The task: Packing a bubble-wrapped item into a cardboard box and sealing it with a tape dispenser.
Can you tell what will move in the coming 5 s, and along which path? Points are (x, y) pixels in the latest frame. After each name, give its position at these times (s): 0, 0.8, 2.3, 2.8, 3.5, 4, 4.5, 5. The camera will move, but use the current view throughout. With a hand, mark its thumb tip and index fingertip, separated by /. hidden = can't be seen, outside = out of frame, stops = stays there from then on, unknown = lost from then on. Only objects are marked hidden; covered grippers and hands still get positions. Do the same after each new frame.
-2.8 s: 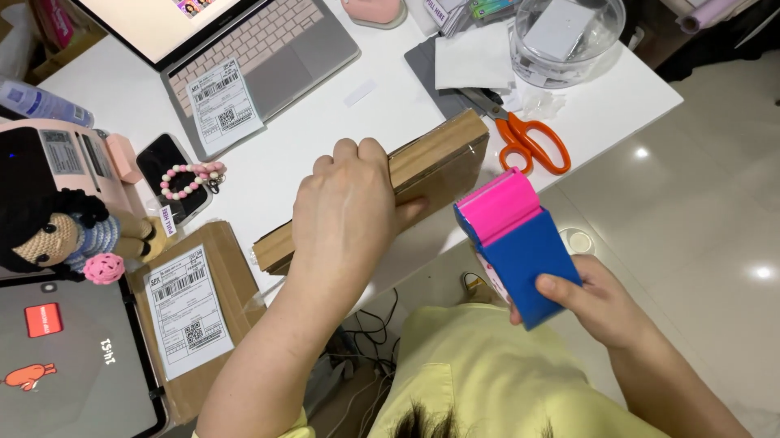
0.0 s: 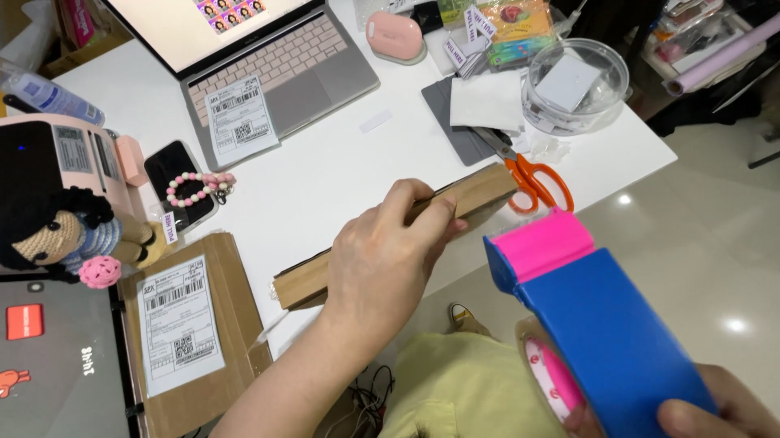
flat brown cardboard box: (402, 237) (400, 237) (401, 229) (406, 221) (403, 219) (398, 217) (411, 221) (421, 222)
pink and blue tape dispenser: (591, 322) (528, 290) (560, 351) (510, 303) (509, 318) (495, 327) (529, 348) (525, 329)
left hand: (456, 215)/(436, 216) (454, 222)/(436, 201) (452, 229)/(393, 217) (445, 217)/(388, 199) (440, 216)/(378, 201) (433, 224)/(371, 195) (437, 190)/(370, 182) (441, 191)/(376, 182)
right hand: (664, 416)/(650, 406) (559, 334)/(531, 351) (603, 410)/outside (540, 348)/(518, 351) (524, 363)/(494, 347) (499, 367)/(506, 372) (543, 390)/(536, 396) (537, 370)/(527, 376)

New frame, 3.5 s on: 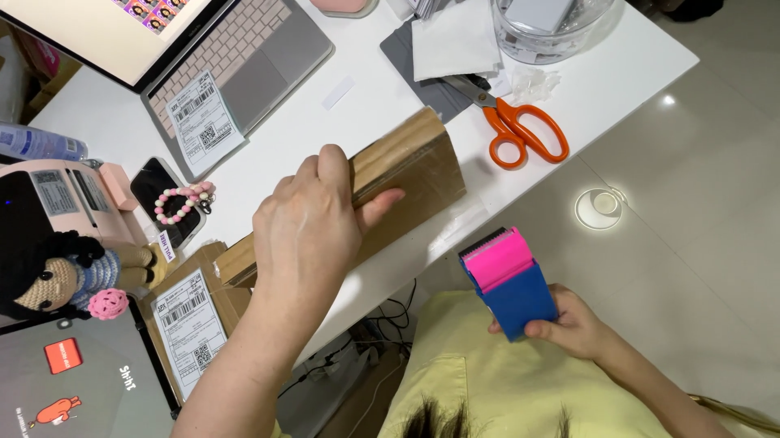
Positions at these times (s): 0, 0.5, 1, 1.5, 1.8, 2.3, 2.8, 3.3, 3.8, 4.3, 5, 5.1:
flat brown cardboard box: (363, 207) (361, 204) (376, 206) (386, 204) (385, 204) (387, 202) (389, 206) (394, 216) (392, 216) (393, 214) (408, 224) (410, 227)
pink and blue tape dispenser: (509, 282) (504, 289) (537, 308) (533, 288) (534, 288) (532, 286) (525, 274) (517, 266) (517, 268) (515, 276) (521, 286) (519, 284)
left hand: (404, 195)/(331, 193) (402, 202)/(326, 186) (397, 165)/(322, 173) (402, 165)/(329, 171) (401, 166)/(329, 171) (400, 163)/(331, 169) (405, 165)/(374, 175) (426, 190)/(430, 164) (423, 186)/(427, 134) (421, 184)/(425, 132) (440, 199)/(444, 145) (442, 201)/(446, 147)
right hand: (528, 330)/(499, 313) (510, 330)/(520, 332) (554, 351)/(550, 356) (549, 330)/(541, 335) (549, 327)/(543, 336) (548, 323)/(543, 337) (537, 310)/(541, 321) (520, 303)/(535, 318) (517, 305)/(530, 313) (524, 314)/(505, 302) (527, 313)/(536, 315) (524, 310)/(528, 310)

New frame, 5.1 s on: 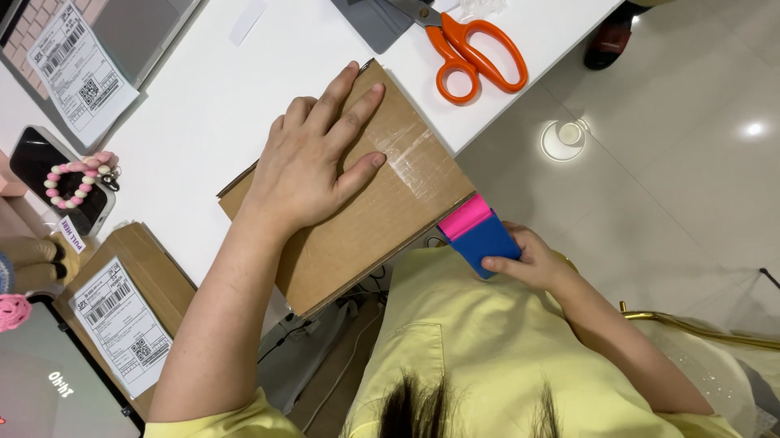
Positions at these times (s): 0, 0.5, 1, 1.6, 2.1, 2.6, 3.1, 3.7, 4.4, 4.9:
flat brown cardboard box: (345, 190) (343, 198) (344, 186) (349, 171) (349, 170) (351, 166) (353, 166) (355, 169) (352, 178) (275, 174)
pink and blue tape dispenser: (479, 235) (481, 234) (536, 285) (566, 307) (618, 329) (576, 315) (560, 299) (493, 229) (491, 233) (470, 174)
left hand: (380, 155)/(378, 87) (424, 252)/(399, 147) (425, 228)/(412, 157) (441, 215)/(428, 106) (447, 215)/(421, 100) (444, 214)/(425, 99) (446, 212)/(428, 98) (425, 223)/(437, 123) (399, 210)/(435, 175) (311, 183)/(306, 74)
right hand: (485, 261)/(490, 260) (485, 266)/(481, 261) (553, 325)/(577, 325) (602, 358)/(599, 364) (667, 403)/(640, 426) (615, 362)/(588, 387) (590, 340)/(572, 359) (509, 256)/(507, 268) (500, 261)/(521, 280) (498, 212)/(477, 220)

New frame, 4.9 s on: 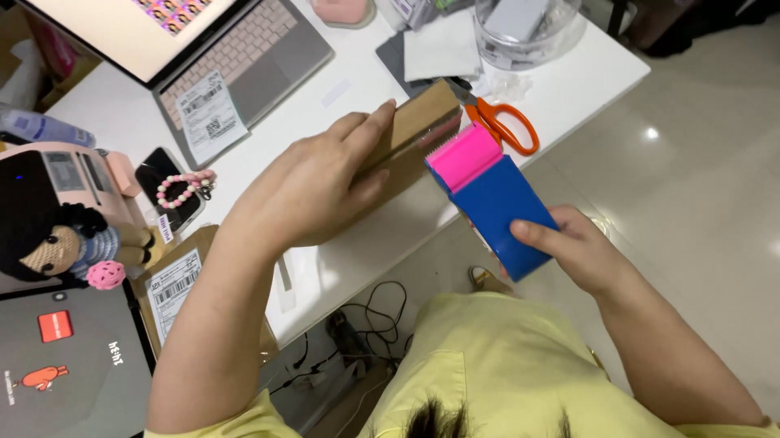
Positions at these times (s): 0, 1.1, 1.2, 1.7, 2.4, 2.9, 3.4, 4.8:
flat brown cardboard box: (360, 168) (352, 161) (351, 156) (354, 144) (362, 149) (365, 148) (367, 146) (377, 181)
pink and blue tape dispenser: (492, 201) (485, 205) (486, 220) (496, 268) (483, 256) stops
left hand: (382, 176)/(392, 108) (386, 164)/(344, 135) (386, 162)/(343, 132) (377, 145)/(325, 118) (379, 139)/(348, 119) (375, 135)/(357, 118) (376, 134)/(359, 117) (413, 164)/(434, 136)
right hand: (513, 229)/(496, 242) (505, 244)/(480, 244) (506, 257)/(481, 254) (509, 301)/(501, 318) (494, 284)/(491, 300) (497, 286)/(490, 300) stops

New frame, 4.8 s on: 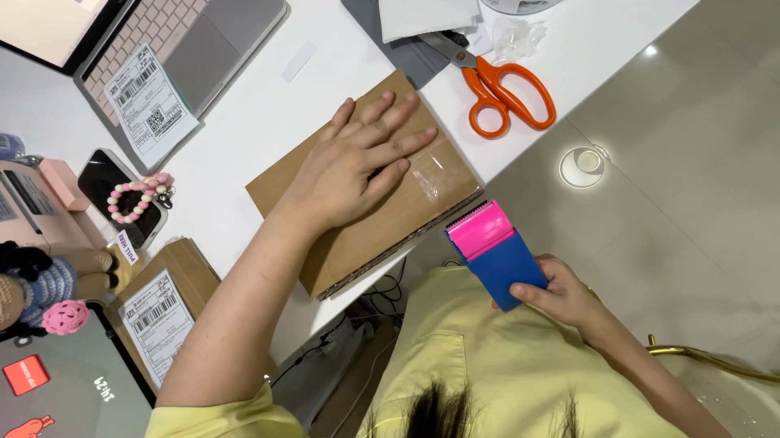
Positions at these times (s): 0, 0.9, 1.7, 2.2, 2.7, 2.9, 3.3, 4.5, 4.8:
flat brown cardboard box: (363, 186) (378, 208) (386, 218) (374, 226) (346, 270) (331, 268) (345, 303) (366, 253) (365, 329)
pink and blue tape dispenser: (496, 254) (506, 271) (578, 267) (623, 227) (582, 120) (443, 90) (335, 90) (299, 141) (299, 141)
left hand: (404, 162)/(427, 124) (410, 175)/(406, 113) (462, 224)/(460, 152) (491, 227)/(488, 192) (424, 316)/(419, 305) (394, 305)/(389, 302) (359, 379)/(369, 357) (345, 324)/(332, 285) (288, 336)/(294, 278)
right hand: (512, 290)/(498, 296) (518, 303)/(508, 313) (584, 295)/(578, 308) (640, 266)/(627, 266) (594, 185)/(603, 174) (462, 155)/(525, 134) (342, 140)/(365, 112) (421, 237)/(373, 185) (447, 353)/(390, 302)

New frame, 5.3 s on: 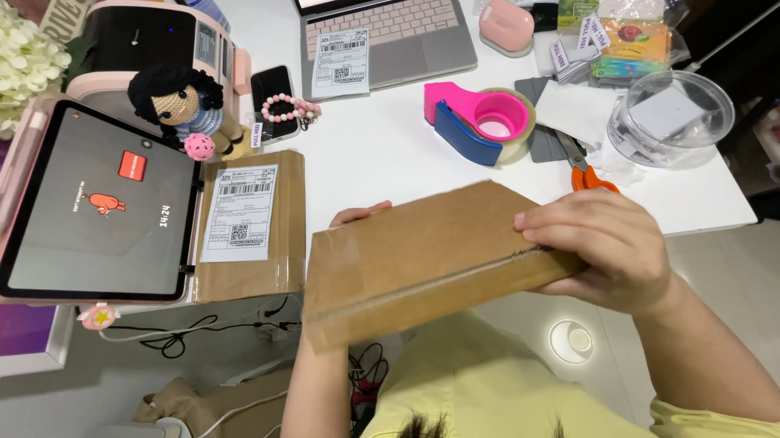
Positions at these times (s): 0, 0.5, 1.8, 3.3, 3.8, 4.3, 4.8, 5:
flat brown cardboard box: (439, 262) (430, 213) (434, 217) (430, 209) (428, 247) (415, 227) (404, 212) (404, 212)
pink and blue tape dispenser: (479, 122) (479, 122) (479, 122) (479, 122) (477, 119) (506, 116) (570, 259) (541, 327)
left hand: (339, 244)/(375, 216) (360, 237)/(372, 236) (452, 228)/(424, 182) (464, 233)/(440, 184) (453, 283)/(486, 261) (454, 256)/(477, 226) (454, 306)/(440, 276) (455, 352)/(464, 346)
right hand: (524, 283)/(529, 233) (519, 170)/(503, 170) (477, 225)/(466, 193) (484, 225)/(480, 185) (461, 156)/(493, 131) (522, 143)/(522, 137) (561, 272)/(564, 265) (544, 338)/(537, 320)

